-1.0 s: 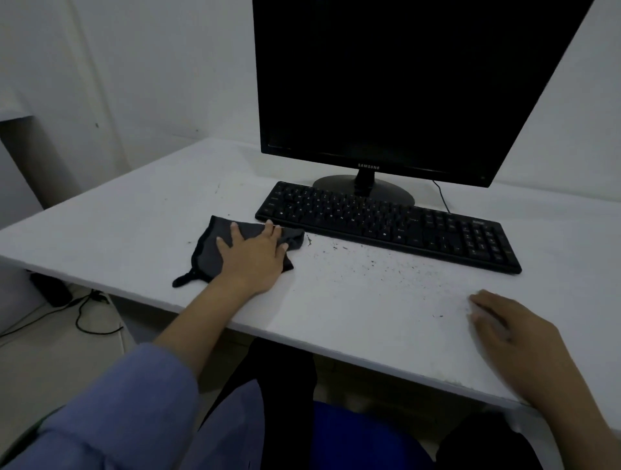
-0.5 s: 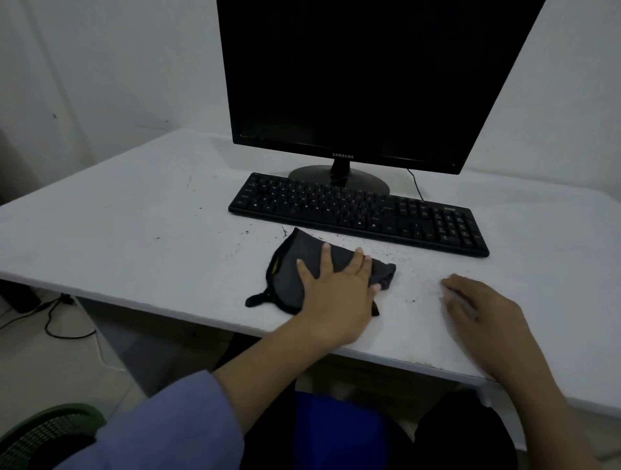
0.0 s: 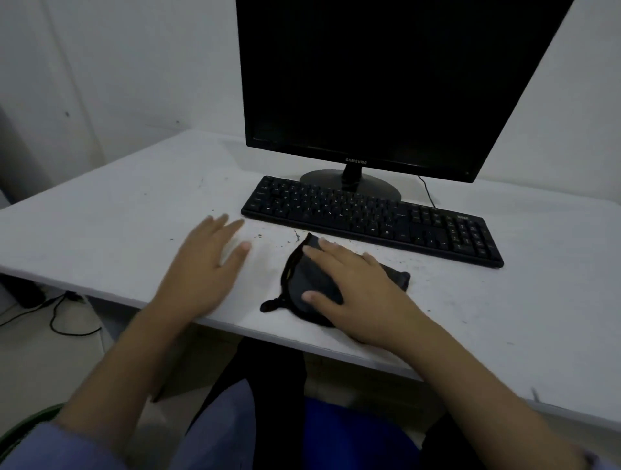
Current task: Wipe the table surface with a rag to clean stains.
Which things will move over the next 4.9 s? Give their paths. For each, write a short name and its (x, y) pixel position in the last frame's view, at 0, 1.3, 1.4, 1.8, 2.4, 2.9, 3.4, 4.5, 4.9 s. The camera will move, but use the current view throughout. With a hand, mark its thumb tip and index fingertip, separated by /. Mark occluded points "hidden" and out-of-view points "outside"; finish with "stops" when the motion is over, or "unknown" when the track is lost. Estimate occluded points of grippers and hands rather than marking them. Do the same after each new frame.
dark gray cleaning rag: (335, 281) (300, 274) (339, 288) (423, 314) (562, 343) outside (610, 309) (573, 262) (566, 265)
left hand: (251, 237)/(243, 211) (181, 240)/(178, 227) (211, 242)/(203, 223) (353, 289)/(341, 256) (387, 276)/(379, 258) (584, 264)/(569, 286) outside (534, 240)/(523, 235) (531, 234)/(514, 227)
right hand: (304, 289)/(303, 241) (276, 250)/(275, 228) (310, 263)/(307, 238) (395, 281)/(390, 257) (573, 297)/(555, 317) outside outside (586, 246)/(613, 249) (580, 245)/(605, 235)

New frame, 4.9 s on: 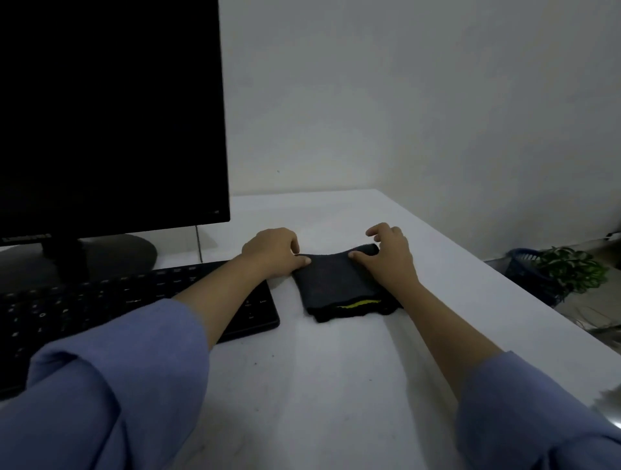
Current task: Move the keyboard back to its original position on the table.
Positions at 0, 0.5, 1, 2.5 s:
black computer keyboard: (102, 315) (102, 315) (136, 302) (114, 328)
left hand: (309, 258)/(295, 252) (68, 282)/(58, 278) outside outside
right hand: (352, 253)/(368, 237) (209, 273)/(237, 239) (191, 287)/(238, 257) (156, 317)/(216, 299)

